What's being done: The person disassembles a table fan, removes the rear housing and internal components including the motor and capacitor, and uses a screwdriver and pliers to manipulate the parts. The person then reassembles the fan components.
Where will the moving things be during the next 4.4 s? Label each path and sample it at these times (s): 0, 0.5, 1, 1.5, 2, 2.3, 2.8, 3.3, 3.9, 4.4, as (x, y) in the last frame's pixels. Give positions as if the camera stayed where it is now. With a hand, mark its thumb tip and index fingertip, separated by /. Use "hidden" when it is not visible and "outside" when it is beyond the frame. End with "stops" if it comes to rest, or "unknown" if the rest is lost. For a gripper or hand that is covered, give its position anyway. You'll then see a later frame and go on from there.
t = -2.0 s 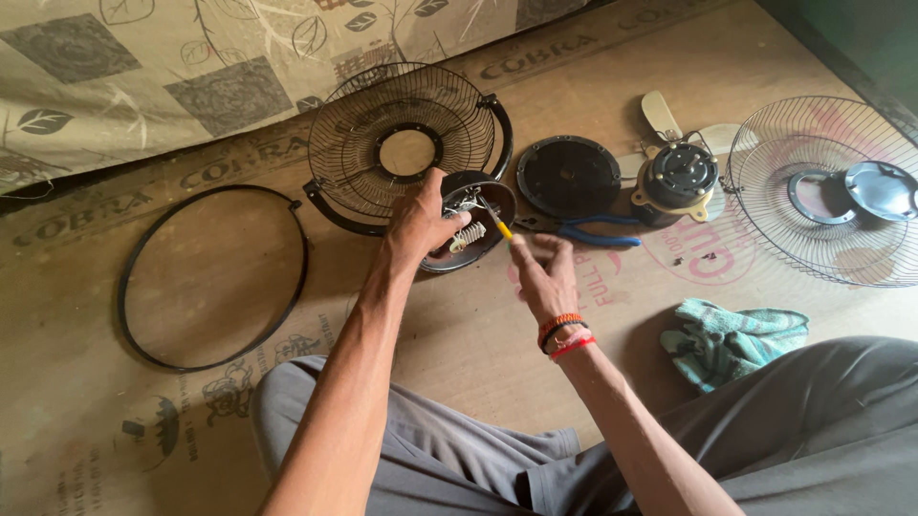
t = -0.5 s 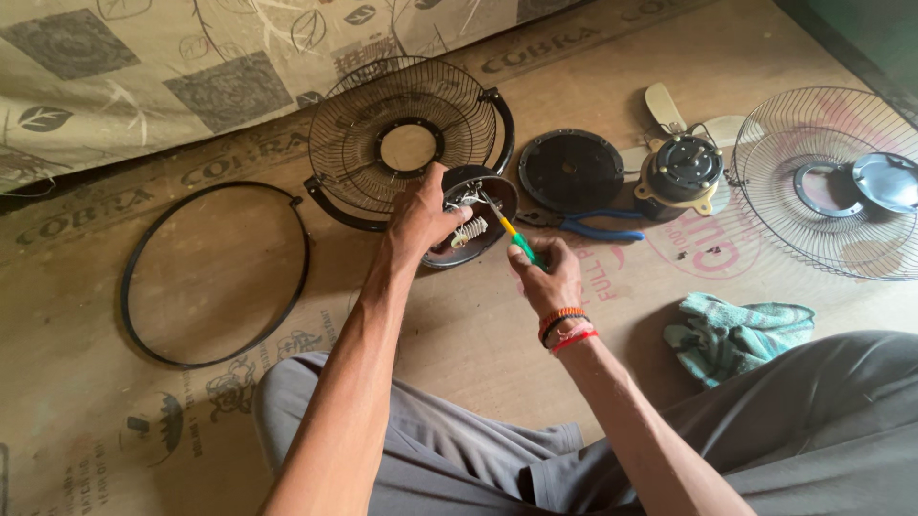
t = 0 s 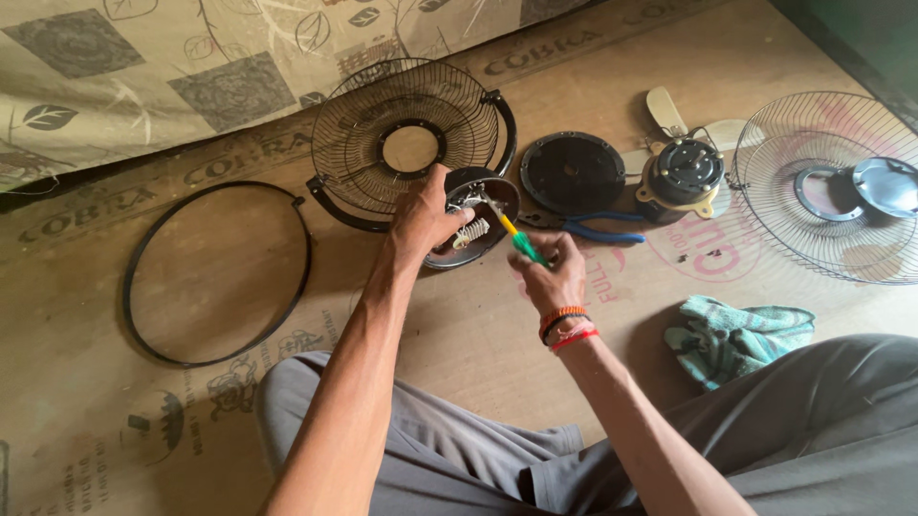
green and yellow screwdriver: (514, 234) (501, 261) (462, 260) stops
left hand: (470, 213)/(449, 176) (464, 167)/(441, 174) (451, 172)/(446, 174) (450, 172)/(446, 175) (450, 171)/(448, 175) (450, 173)/(451, 179) (451, 173)/(449, 178) (451, 175)/(450, 182) (468, 166)/(445, 170) (467, 206)/(444, 170)
right hand: (511, 251)/(527, 244) (512, 273)/(515, 276) (472, 269)/(475, 278) (470, 270)/(472, 278) (469, 271)/(470, 279) (472, 266)/(467, 281) (445, 275)/(460, 277) (457, 279)/(469, 267) (467, 265)/(477, 265) (471, 264)/(480, 267)

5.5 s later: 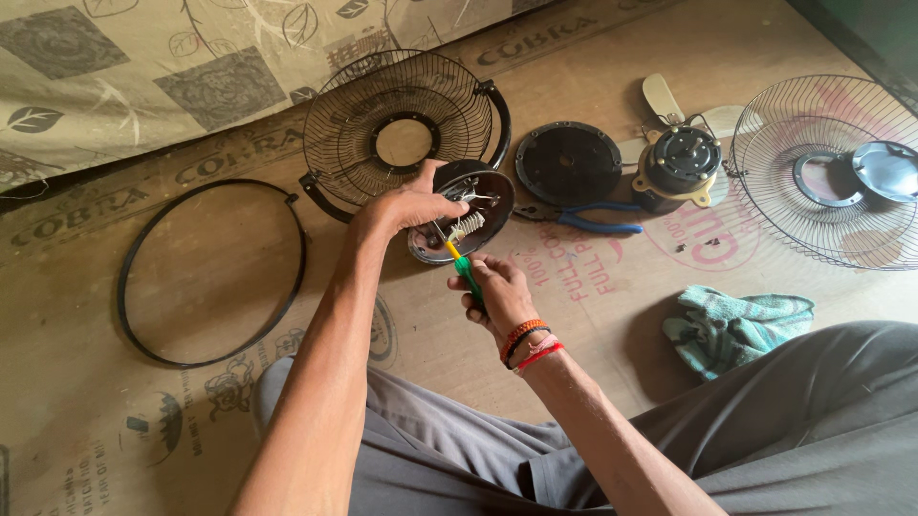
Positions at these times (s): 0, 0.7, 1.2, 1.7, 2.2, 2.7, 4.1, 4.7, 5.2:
green and yellow screwdriver: (458, 258) (466, 259) (508, 281) (492, 301) stops
left hand: (464, 210)/(445, 166) (451, 157)/(441, 170) (452, 159)/(447, 174) (454, 162)/(446, 174) (455, 162)/(450, 174) (455, 161)/(447, 177) (452, 220)/(442, 165) (473, 209)/(448, 170) (477, 184)/(447, 170)
right hand: (476, 260)/(472, 260) (464, 270)/(482, 254) (513, 289)/(515, 275) (496, 182)/(494, 187) (488, 182)/(485, 196) (489, 182)/(487, 201) (486, 187)/(483, 200) (515, 234)/(518, 240) (461, 244)/(458, 252)

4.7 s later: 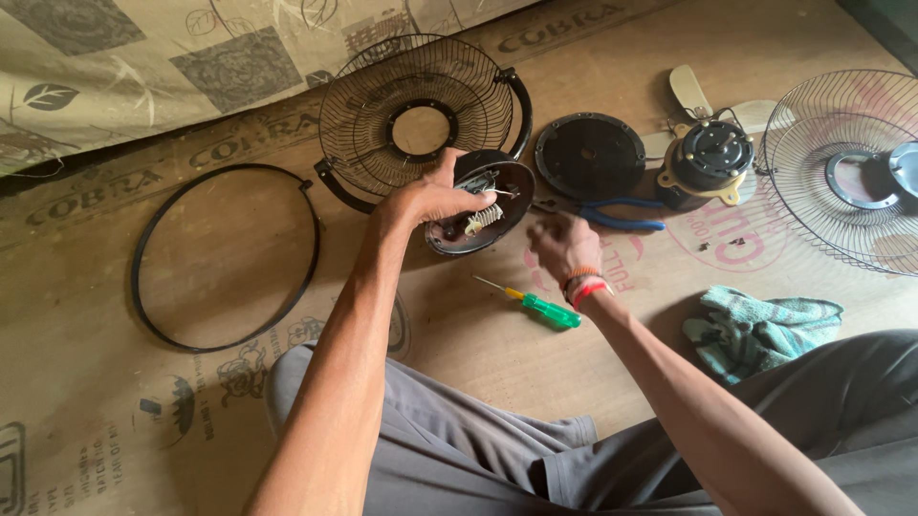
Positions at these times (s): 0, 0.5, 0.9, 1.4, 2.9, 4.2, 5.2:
left hand: (490, 199)/(464, 158) (496, 174)/(463, 158) (495, 171)/(464, 161) (481, 180)/(466, 155) (475, 201)/(469, 157) stops
right hand: (531, 226)/(534, 232) (476, 235)/(472, 243) (452, 210)/(446, 217) (451, 210)/(446, 221) (454, 210)/(453, 220) stops

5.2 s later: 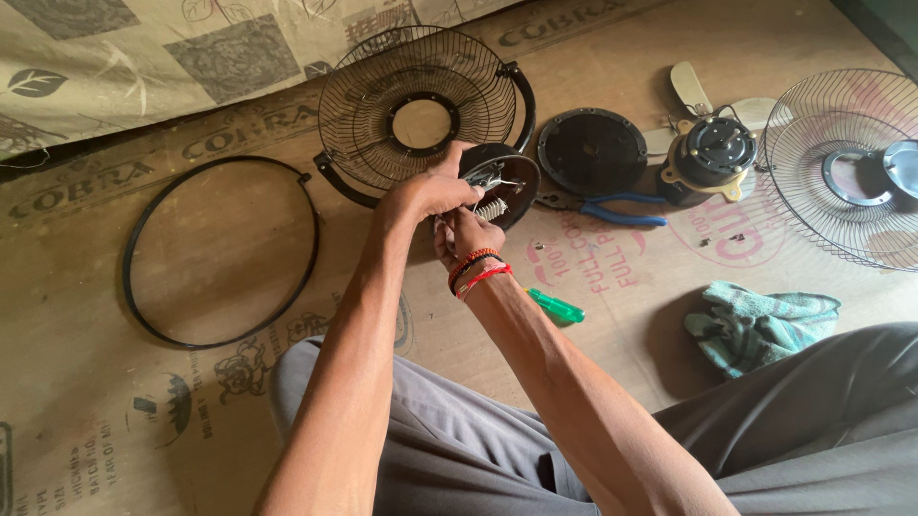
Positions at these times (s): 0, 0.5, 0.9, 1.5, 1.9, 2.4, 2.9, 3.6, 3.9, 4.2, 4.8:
right hand: (456, 204)/(449, 213) (458, 202)/(449, 210) (458, 202)/(450, 209) (459, 203)/(453, 207) (455, 199)/(453, 212) (457, 203)/(454, 214) (458, 199)/(452, 213) (548, 244)/(553, 240) (545, 249)/(548, 243) (543, 247)/(549, 242) (535, 195)/(523, 210)

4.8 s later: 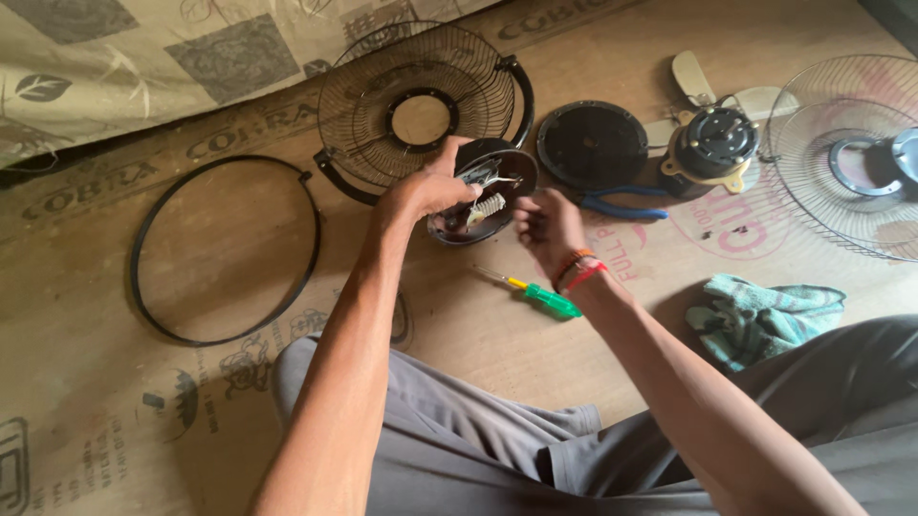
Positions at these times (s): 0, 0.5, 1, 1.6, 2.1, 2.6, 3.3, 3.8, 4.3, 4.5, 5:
push-button switch block with white wires: (480, 175) (493, 186) (570, 247) (540, 251) (537, 260) (543, 260) (542, 262) (549, 268) (549, 265) (549, 263) (560, 250)
left hand: (477, 194)/(467, 140) (493, 186)/(472, 144) (506, 187)/(476, 170) (526, 240)/(535, 236) (524, 244)/(535, 243) (528, 245)/(540, 245) (530, 246)/(543, 245) (538, 252)/(550, 254) (534, 250)/(546, 252) (535, 249)/(548, 252) (546, 243)/(556, 237)
right hand: (536, 189)/(524, 204) (503, 183)/(503, 206) (582, 233)/(584, 259) (579, 237)/(568, 253) (606, 211)/(604, 213) (585, 243)/(578, 231) (582, 241)/(589, 237) (588, 244)/(596, 234) (573, 252)/(584, 237) (570, 247)/(586, 235) (621, 224)/(617, 212)

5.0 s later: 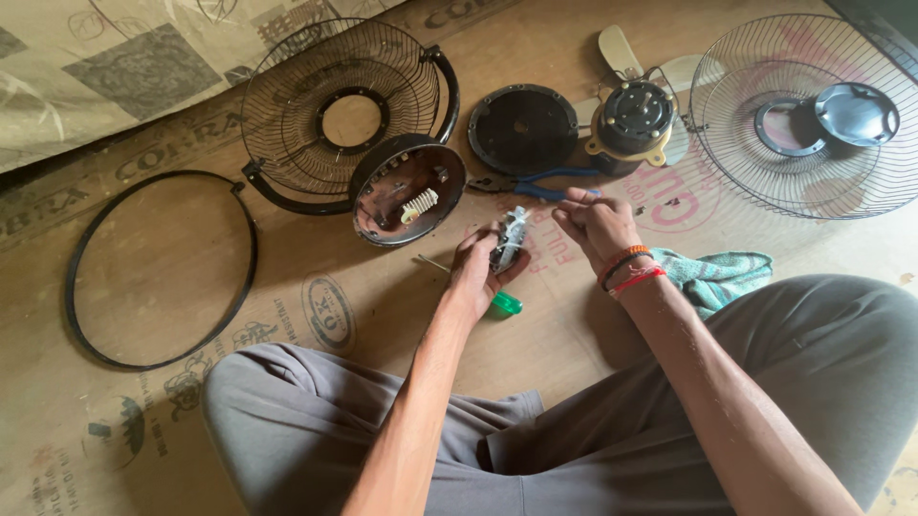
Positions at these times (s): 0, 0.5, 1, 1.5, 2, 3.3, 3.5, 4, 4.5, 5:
push-button switch block with white wires: (509, 239) (487, 222) (481, 218) (482, 212) (486, 212) (267, 208) (250, 213) (286, 231) (302, 235) hidden
left hand: (497, 232)/(507, 225) (476, 222)/(485, 220) (477, 226)/(487, 216) (480, 224)/(483, 213) (484, 219)/(483, 206) (266, 214)/(268, 195) (249, 225)/(251, 206) (251, 236)/(262, 224) (279, 241)/(281, 219) (293, 198)/(290, 192)
right hand: (572, 206)/(568, 194) (540, 201)/(540, 204) (530, 206)/(529, 218) (525, 229)/(523, 216) (519, 227)/(526, 220) (303, 225)/(301, 225) (286, 227)/(284, 224) (316, 244)/(310, 233) (320, 255)/(322, 245) (388, 261)/(391, 247)

